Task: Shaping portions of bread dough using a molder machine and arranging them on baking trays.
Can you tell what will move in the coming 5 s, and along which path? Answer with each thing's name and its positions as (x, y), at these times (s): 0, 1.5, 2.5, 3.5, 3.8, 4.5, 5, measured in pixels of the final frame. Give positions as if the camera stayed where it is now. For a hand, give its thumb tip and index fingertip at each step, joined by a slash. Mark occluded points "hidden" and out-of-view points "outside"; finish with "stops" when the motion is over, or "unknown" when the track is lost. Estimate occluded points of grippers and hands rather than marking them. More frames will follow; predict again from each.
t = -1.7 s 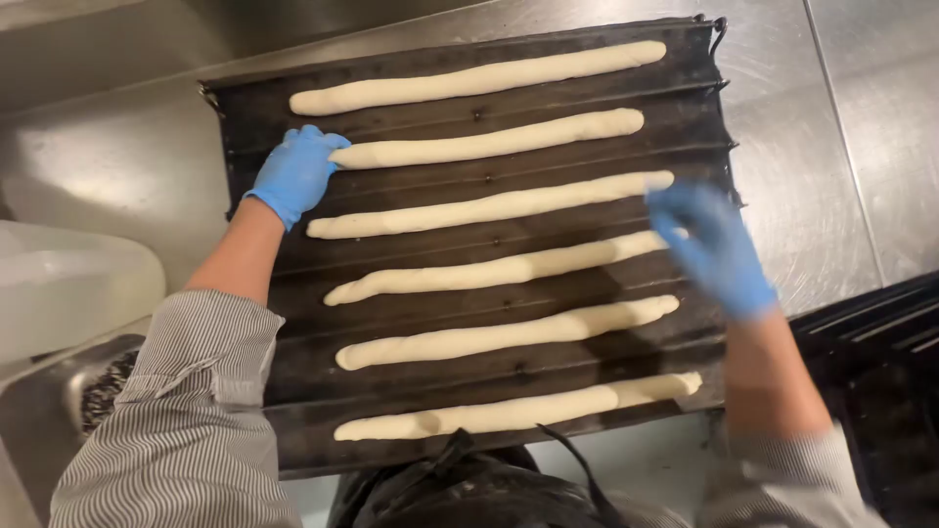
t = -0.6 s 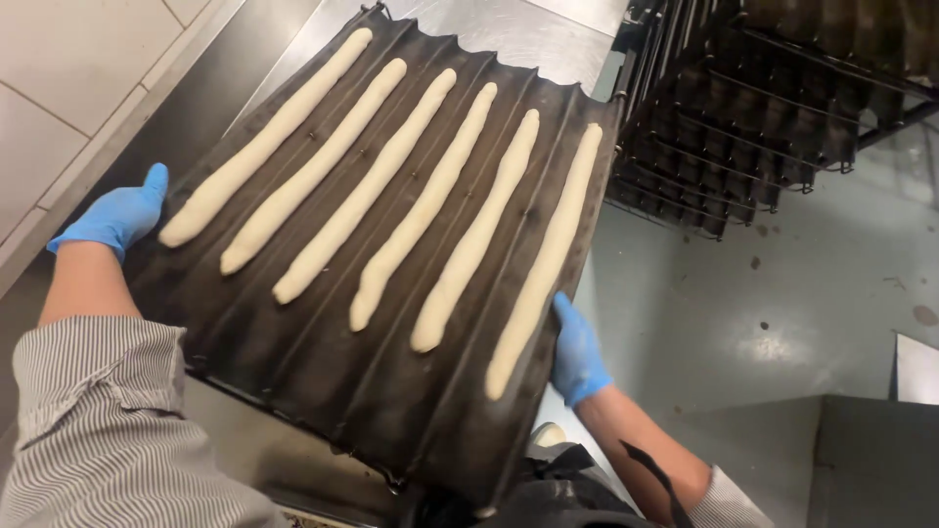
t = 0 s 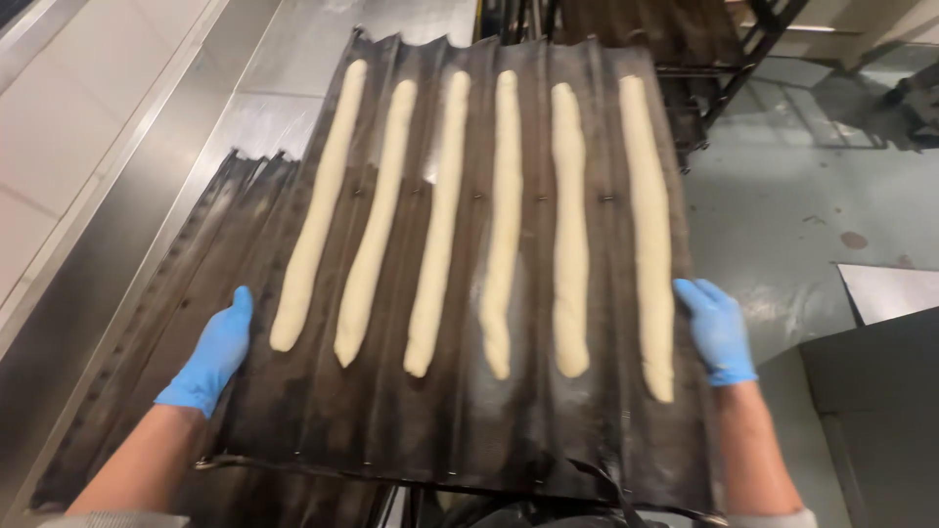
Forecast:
black grooved baking tray with six dough logs: (472, 264) (543, 184) hidden hidden hidden hidden hidden
left hand: (241, 291)/(248, 312) (354, 173)/(371, 180) outside outside outside outside outside
right hand: (683, 286)/(674, 289) (558, 322)/(537, 308) (281, 383)/(285, 394) outside outside outside outside

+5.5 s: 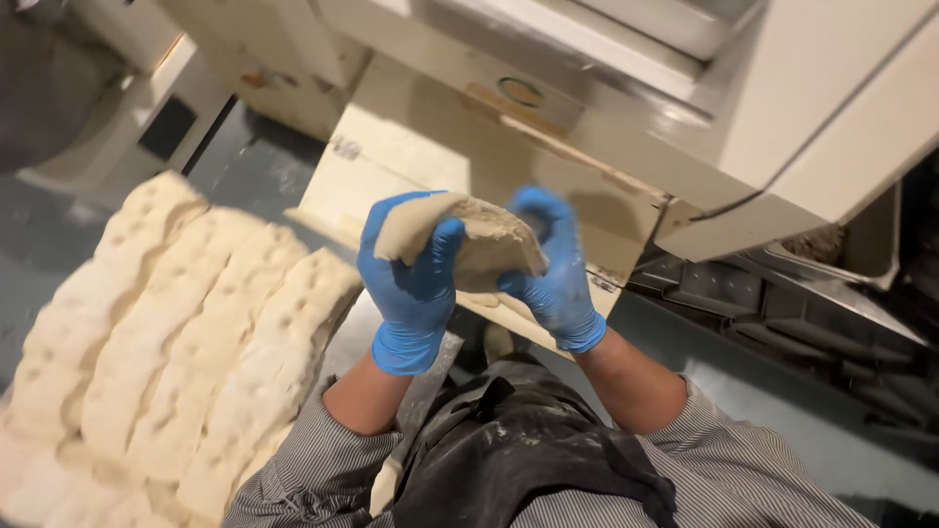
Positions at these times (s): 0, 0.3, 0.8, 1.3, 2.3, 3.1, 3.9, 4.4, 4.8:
dough portion: (467, 239) (506, 140) outside outside hidden hidden hidden hidden hidden
dough portion: hidden hidden hidden hidden (283, 442) (248, 467) (536, 218) outside outside
left hand: (470, 225)/(456, 204) (381, 35)/(386, 45) outside outside outside/(308, 512) (300, 462)/(248, 447) (363, 171)/(371, 179) outside unknown
right hand: (502, 265)/(548, 194) (653, 187)/(646, 164) outside (633, 51)/(645, 47) (270, 415)/(290, 411) (318, 474)/(292, 453) (662, 189)/(656, 173) outside (751, 11)/outside

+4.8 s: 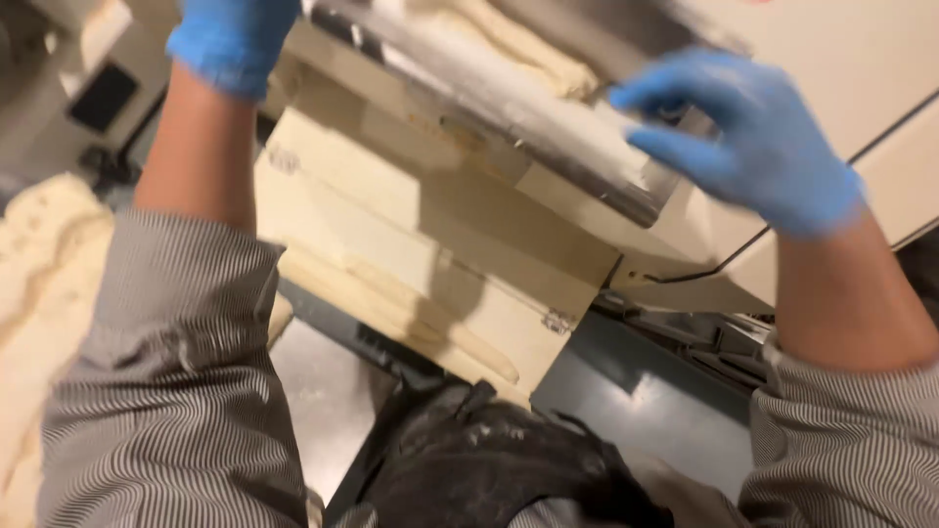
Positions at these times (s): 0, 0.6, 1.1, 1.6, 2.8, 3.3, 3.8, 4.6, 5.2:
long rolled dough log: (433, 318) (433, 289) (433, 271) (481, 381) (704, 514) outside outside outside hidden
long rolled dough log: (359, 298) (359, 298) (359, 298) (359, 298) (359, 298) hidden hidden hidden (400, 299)
right hand: (630, 136)/(627, 96) (484, 325)/(466, 340) (477, 287)/(460, 310) (465, 430)/(468, 401) outside outside outside outside (896, 447)/(910, 448)

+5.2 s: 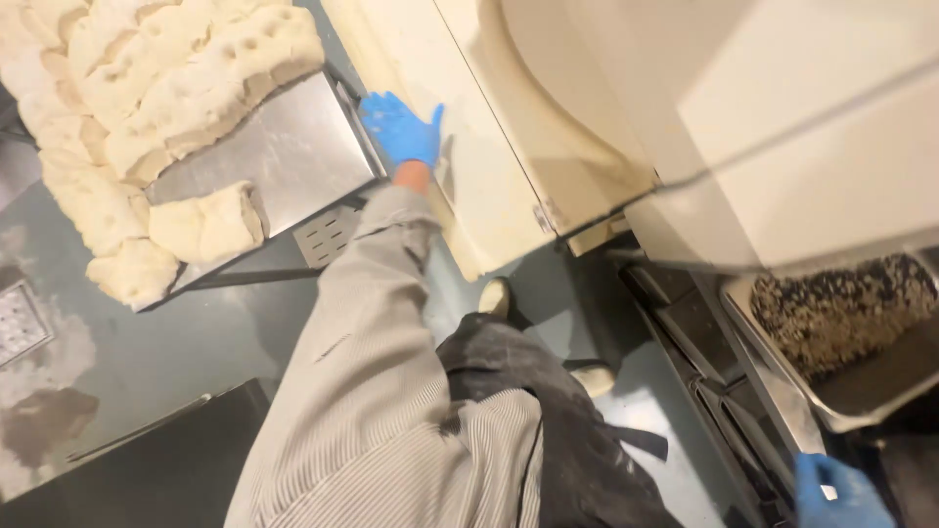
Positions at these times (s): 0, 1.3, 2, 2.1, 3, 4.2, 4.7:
long rolled dough log: (384, 95) outside outside outside hidden outside outside
long rolled dough log: hidden hidden hidden hidden (303, 164) outside outside
left hand: (449, 107)/(390, 90) (552, 414)/(561, 396) (685, 446)/(718, 447) (648, 436)/(669, 417) (336, 190)/(342, 175) (729, 511)/(744, 486) (763, 480)/(808, 467)
right hand: (801, 462)/(816, 471) outside outside outside (480, 362)/(486, 343) outside outside

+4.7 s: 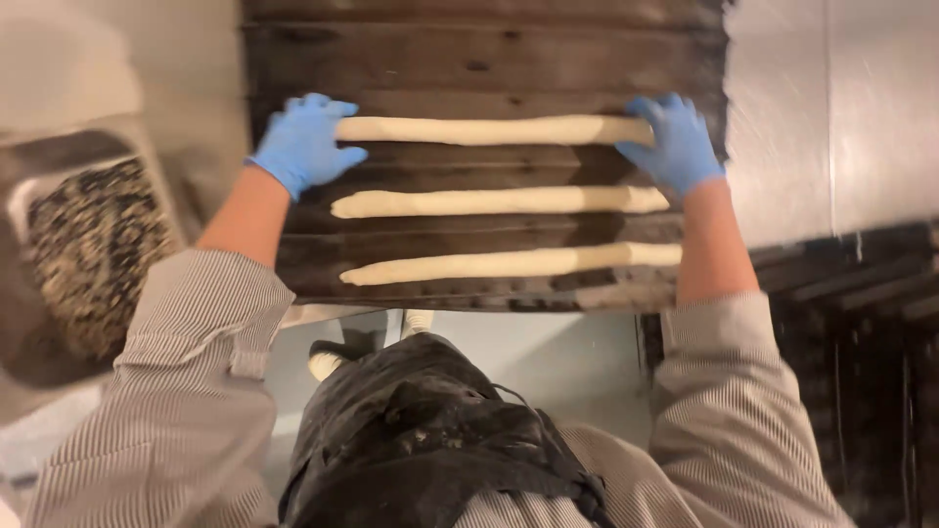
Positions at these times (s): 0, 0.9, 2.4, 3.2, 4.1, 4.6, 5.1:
long rolled dough log: (496, 131) hidden (532, 161) (532, 161) (532, 161) hidden hidden
long rolled dough log: hidden outside (312, 396) (578, 149) (508, 112) hidden hidden
left hand: (359, 155)/(352, 113) (28, 518)/outside (161, 524)/(164, 493) (392, 178)/(371, 166) (323, 214)/(300, 177) outside outside
right hand: (621, 147)/(628, 107) (205, 253)/(190, 248) (540, 258)/(523, 231) (738, 174)/(730, 163) (522, 152)/(520, 153) outside outside

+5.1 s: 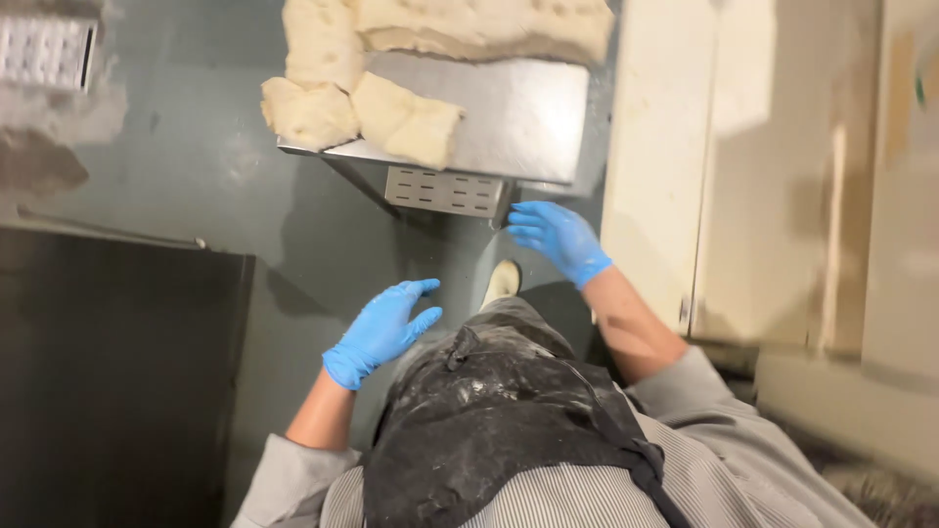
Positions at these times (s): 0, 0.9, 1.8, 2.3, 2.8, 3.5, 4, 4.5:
dough portion: (427, 131) (453, 181) (648, 193) (730, 128) outside outside hidden hidden
dough portion: (380, 109) (344, 80) (347, 65) (404, 75) (488, 90) (488, 90) (488, 90) (415, 67)
left hand: (436, 312)/(432, 282) (375, 58)/(375, 64) (408, 38)/(403, 30) (787, 35)/outside outside outside (571, 33)/(577, 28) (324, 64)/(333, 65)
right hand: (540, 205)/(518, 205) (400, 96)/(400, 103) (634, 116)/(622, 119) (739, 86)/(751, 94) outside outside (645, 98)/(631, 101) (420, 92)/(446, 92)

